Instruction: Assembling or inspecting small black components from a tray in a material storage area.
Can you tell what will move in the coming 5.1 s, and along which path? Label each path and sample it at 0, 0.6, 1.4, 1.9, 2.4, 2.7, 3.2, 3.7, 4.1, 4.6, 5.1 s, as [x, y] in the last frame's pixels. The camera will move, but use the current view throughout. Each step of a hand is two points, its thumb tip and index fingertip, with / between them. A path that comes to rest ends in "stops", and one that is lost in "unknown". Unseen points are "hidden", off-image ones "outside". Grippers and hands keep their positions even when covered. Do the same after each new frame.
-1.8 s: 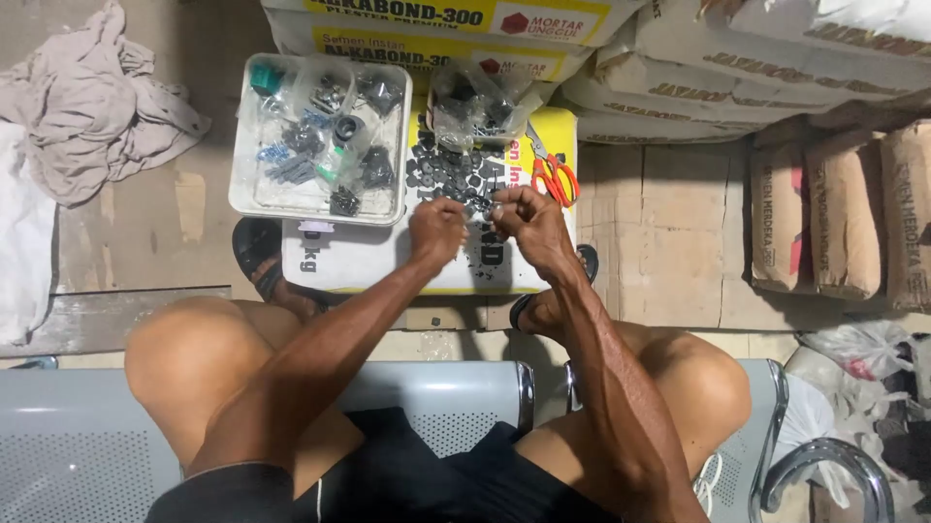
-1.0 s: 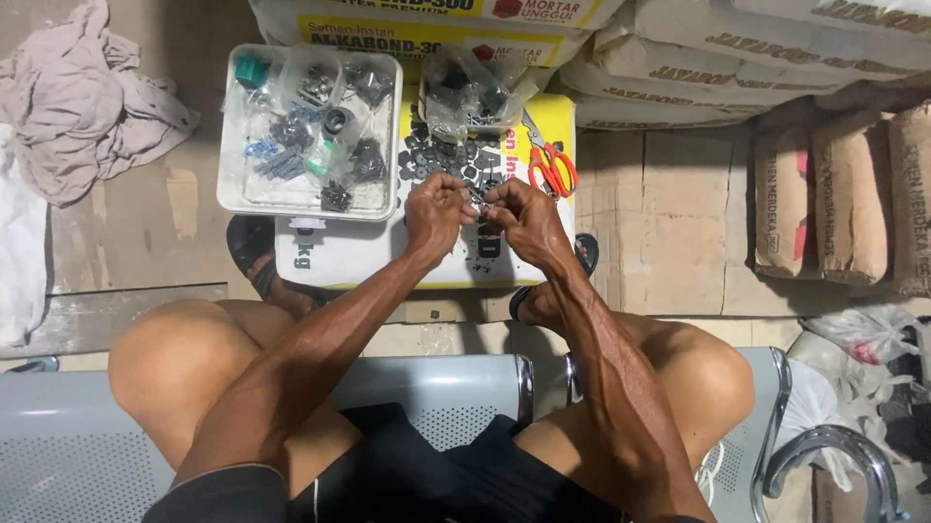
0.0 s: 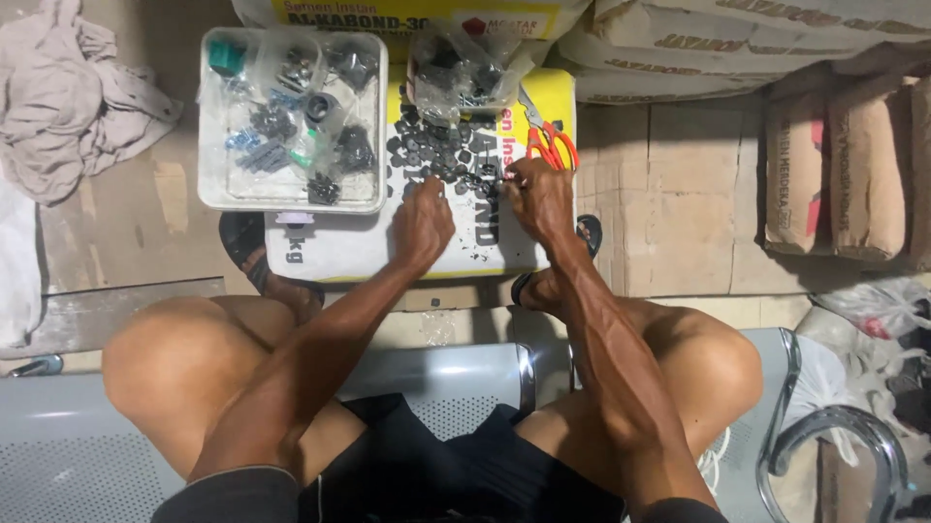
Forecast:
small black component: hidden hidden hidden hidden hidden hidden hidden [452, 197] [465, 188] [485, 172] [473, 180]
left hand: [442, 206]/[445, 197] [452, 204]/[453, 190] [455, 166]/[452, 159] [450, 166]/[451, 163] [463, 164]/[474, 159] [436, 215]/[433, 203] [422, 211]/[426, 213] [445, 203]/[449, 194] [456, 184]/[456, 167] [473, 172]/[474, 165] [464, 170]/[466, 161]
right hand: [510, 189]/[508, 178] [540, 223]/[537, 222] [477, 190]/[476, 175] [471, 188]/[468, 182] [476, 164]/[480, 156] [476, 173]/[475, 174] [548, 233]/[551, 227] [519, 198]/[517, 193] [478, 199]/[477, 189] [503, 171]/[503, 158] [472, 191]/[474, 176]

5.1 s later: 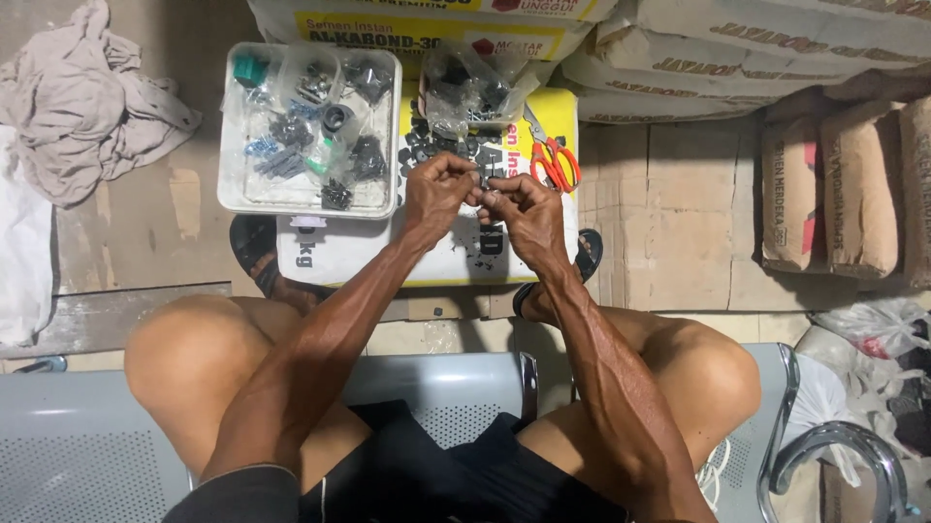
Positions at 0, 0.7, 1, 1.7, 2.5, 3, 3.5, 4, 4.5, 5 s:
left hand: [474, 177]/[476, 168] [436, 207]/[440, 192] [450, 195]/[454, 190] [450, 184]/[456, 183] [460, 187]/[463, 179] [467, 186]/[466, 179] [469, 190]/[475, 189] [436, 229]/[434, 222] [440, 226]/[450, 208] [476, 201]/[482, 195]
right hand: [482, 196]/[484, 182] [472, 207]/[471, 209] [490, 210]/[487, 207] [532, 193]/[527, 183] [492, 202]/[483, 191] [490, 204]/[483, 196] [481, 192]/[481, 173] [491, 205]/[490, 207] [474, 221]/[476, 214] [504, 197]/[505, 185]

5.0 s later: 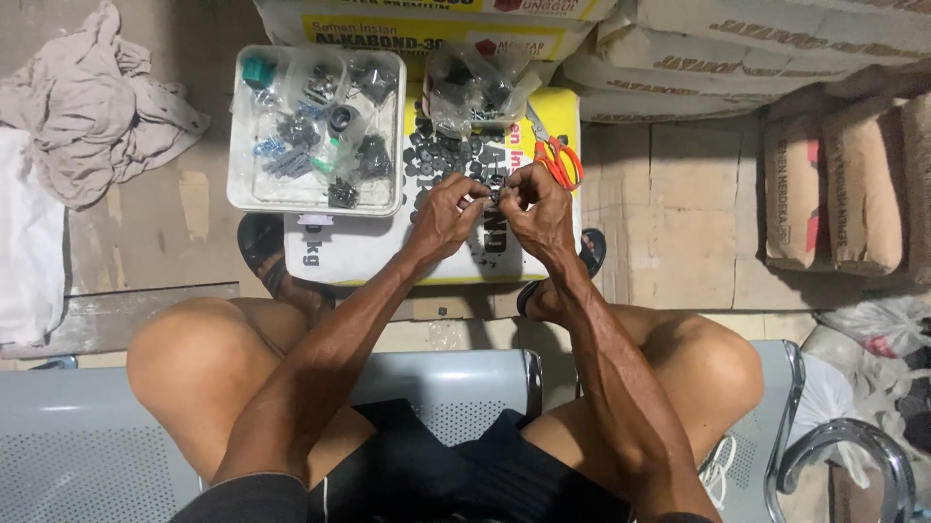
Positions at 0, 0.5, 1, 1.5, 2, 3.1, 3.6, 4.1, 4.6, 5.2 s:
left hand: [482, 200]/[488, 194] [480, 182]/[472, 180] [480, 203]/[478, 211] [454, 202]/[456, 215] [463, 203]/[468, 205] [478, 188]/[479, 191] [485, 204]/[489, 207] [453, 206]/[452, 209] [468, 208]/[466, 213] [488, 217]/[494, 220]
right hand: [509, 196]/[511, 184] [494, 183]/[493, 181] [502, 220]/[501, 211] [528, 240]/[529, 225] [506, 195]/[506, 181] [489, 199]/[494, 190] [494, 222]/[499, 217] [545, 229]/[543, 226] [495, 217]/[507, 210] [502, 214]/[503, 209]

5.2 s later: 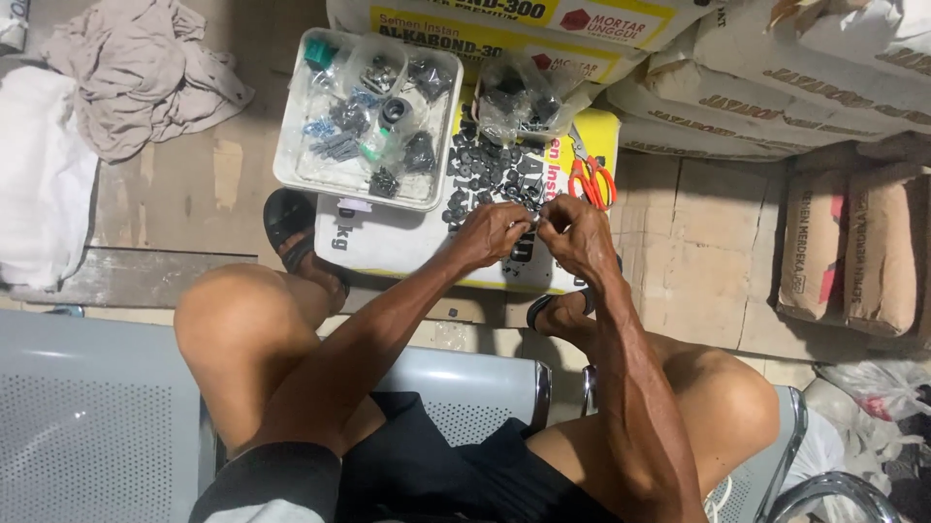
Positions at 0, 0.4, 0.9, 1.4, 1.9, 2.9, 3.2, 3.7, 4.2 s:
left hand: [523, 225]/[528, 229] [523, 215]/[526, 218] [497, 199]/[499, 204] [492, 201]/[494, 211] [510, 212]/[513, 216] [528, 193]/[530, 191] [537, 188]/[535, 186] [538, 198]/[535, 200] [491, 210]/[490, 214]
right hand: [539, 224]/[540, 219] [539, 218]/[538, 214] [539, 230]/[543, 220] [562, 228]/[566, 225] [566, 221]/[564, 223] [542, 196]/[546, 184] [539, 198]/[544, 188] [543, 215]/[548, 209] [560, 225]/[564, 223]

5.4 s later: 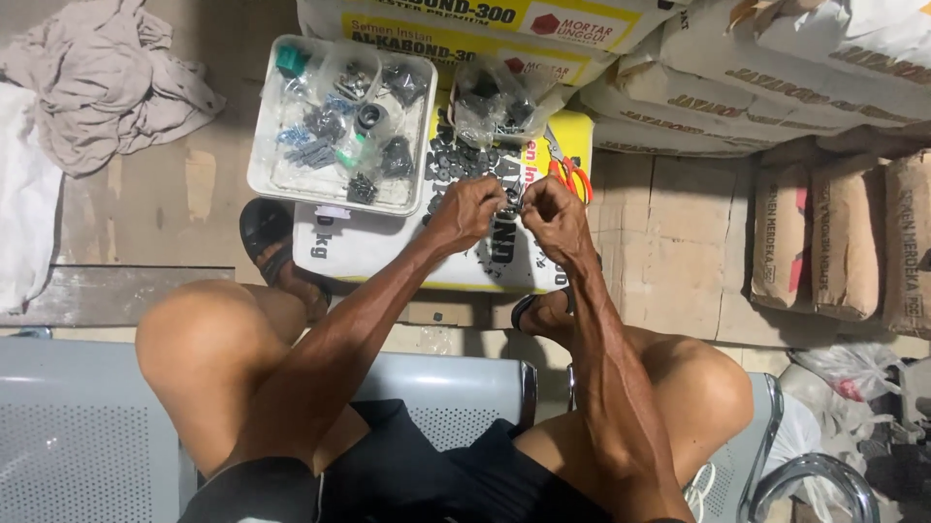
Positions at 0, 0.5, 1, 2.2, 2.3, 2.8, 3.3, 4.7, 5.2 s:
left hand: [498, 197]/[501, 204] [509, 192]/[508, 196] [466, 208]/[462, 219] [499, 201]/[510, 201] [500, 201]/[511, 205] [523, 187]/[509, 179] [473, 205]/[478, 215] [521, 163]/[524, 175] [532, 163]/[539, 168]
right hand: [525, 211]/[523, 202] [515, 202]/[522, 196] [536, 236]/[542, 231] [521, 204]/[524, 190] [522, 205]/[523, 194] [522, 192]/[527, 190] [545, 233]/[548, 227] [556, 178]/[560, 160] [555, 171]/[557, 155]

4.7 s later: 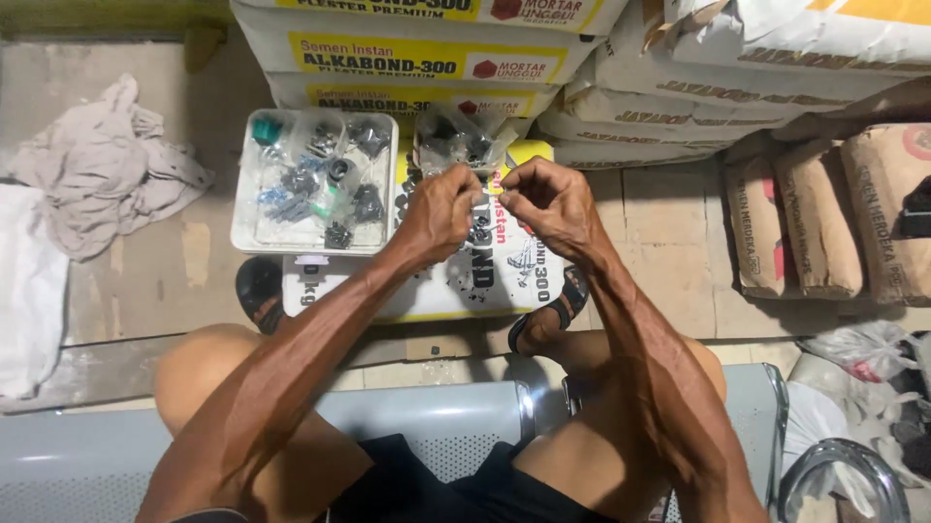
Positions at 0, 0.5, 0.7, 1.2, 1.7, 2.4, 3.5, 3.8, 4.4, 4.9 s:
small black component: [492, 189] [494, 189] [495, 177] [455, 216] hidden hidden hidden hidden hidden hidden
small black component: hidden hidden hidden hidden hidden hidden [478, 204] [481, 186] [495, 236] hidden
left hand: [472, 193]/[476, 203] [481, 191]/[489, 195] [487, 178]/[478, 172] [462, 211]/[465, 213] [461, 211]/[460, 218] [464, 217]/[470, 221] [468, 203]/[469, 207] [478, 186]/[473, 187] [490, 225]/[485, 230] [446, 245]/[448, 238]
right hand: [502, 202]/[504, 186] [501, 195]/[501, 182] [504, 191]/[506, 176] [498, 225]/[503, 221] [485, 234]/[488, 228] [497, 230]/[496, 237] [481, 210]/[482, 199] [474, 188]/[487, 185] [495, 255]/[504, 248] [512, 249]/[508, 246]

